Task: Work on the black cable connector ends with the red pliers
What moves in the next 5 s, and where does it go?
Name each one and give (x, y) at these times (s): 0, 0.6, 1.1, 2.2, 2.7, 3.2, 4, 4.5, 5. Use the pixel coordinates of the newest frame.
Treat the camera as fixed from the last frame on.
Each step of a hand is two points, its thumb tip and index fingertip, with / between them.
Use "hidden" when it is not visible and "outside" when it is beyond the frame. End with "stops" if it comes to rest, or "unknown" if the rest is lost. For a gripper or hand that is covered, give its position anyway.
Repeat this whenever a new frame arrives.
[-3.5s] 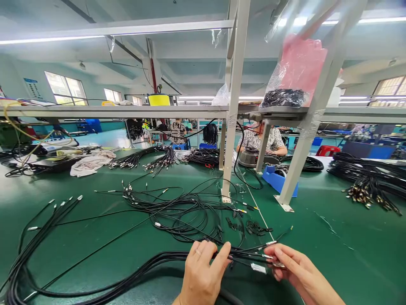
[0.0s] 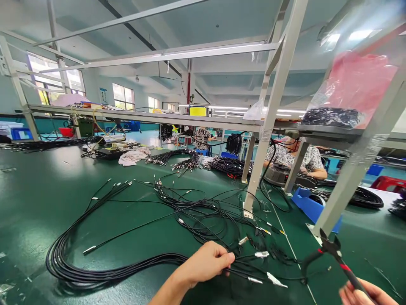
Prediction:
bundle of black cables with silver connectors: (114, 274) (87, 205) (117, 275) (114, 276) stops
red and grey handled pliers: hidden hidden hidden (293, 261) (281, 255) (309, 269) (323, 261) (306, 264) (316, 272)
left hand: (239, 257)/(228, 273) (249, 238)/(247, 245) (247, 304)/outside (241, 300)/outside (242, 301)/outside (242, 301)/outside (243, 297)/outside (244, 289)/(245, 304) (242, 286)/(243, 303)

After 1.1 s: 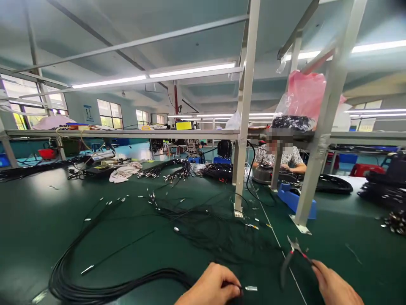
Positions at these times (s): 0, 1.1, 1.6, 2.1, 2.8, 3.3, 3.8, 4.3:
red and grey handled pliers: hidden (277, 251) (266, 248) (285, 254) (295, 245) (283, 250) (293, 256) (276, 252)
left hand: (239, 296)/(242, 299) (234, 295)/(240, 299) (235, 296)/(240, 299) (236, 295)/(240, 299) (236, 292)/(241, 297) (235, 283)/(237, 295) (233, 280)/(234, 295) (233, 277)/(234, 290)

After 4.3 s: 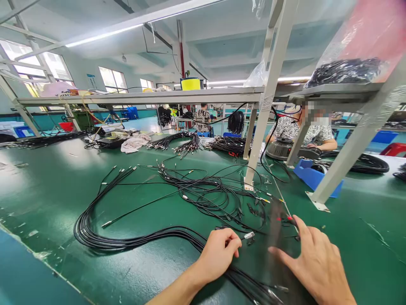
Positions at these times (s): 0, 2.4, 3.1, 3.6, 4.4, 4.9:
bundle of black cables with silver connectors: (126, 245) (122, 248) (132, 242) (131, 242) (133, 242) (134, 241)
red and grey handled pliers: (289, 224) hidden (274, 246) (274, 241) (274, 241) (272, 238)
left hand: (239, 241)/(239, 252) (227, 254)/(226, 260) (230, 250)/(231, 254) (256, 291)/(256, 292) (265, 296)/(264, 302) (262, 295)/(264, 301)

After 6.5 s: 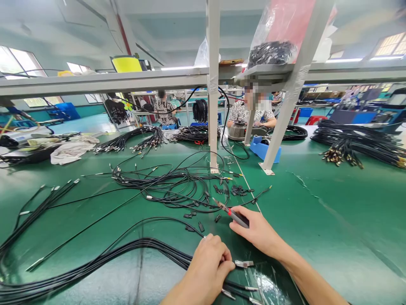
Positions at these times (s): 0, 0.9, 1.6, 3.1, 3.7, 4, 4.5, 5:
bundle of black cables with silver connectors: (76, 275) (75, 274) (75, 275) (74, 276) (74, 277) (74, 276) (75, 276) (66, 281)
left hand: (229, 264)/(230, 269) (240, 276)/(238, 283) (239, 275)/(237, 278) (243, 279)/(242, 285) (242, 279)/(241, 285) (241, 278)/(241, 285) (242, 277)/(241, 285) (216, 270)/(217, 274)

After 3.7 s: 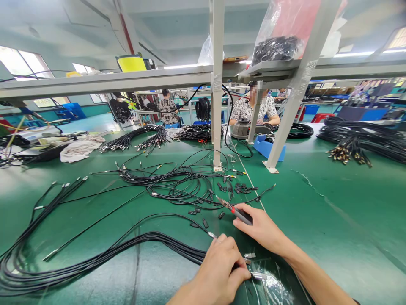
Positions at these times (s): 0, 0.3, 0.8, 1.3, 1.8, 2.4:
bundle of black cables with silver connectors: (87, 266) (87, 265) (88, 266) (80, 270) (76, 271) (71, 276)
left hand: (246, 274)/(245, 279) (245, 272)/(245, 279) (246, 272)/(245, 279) (220, 264)/(222, 268) (220, 260)/(221, 269) (222, 261)/(222, 267)

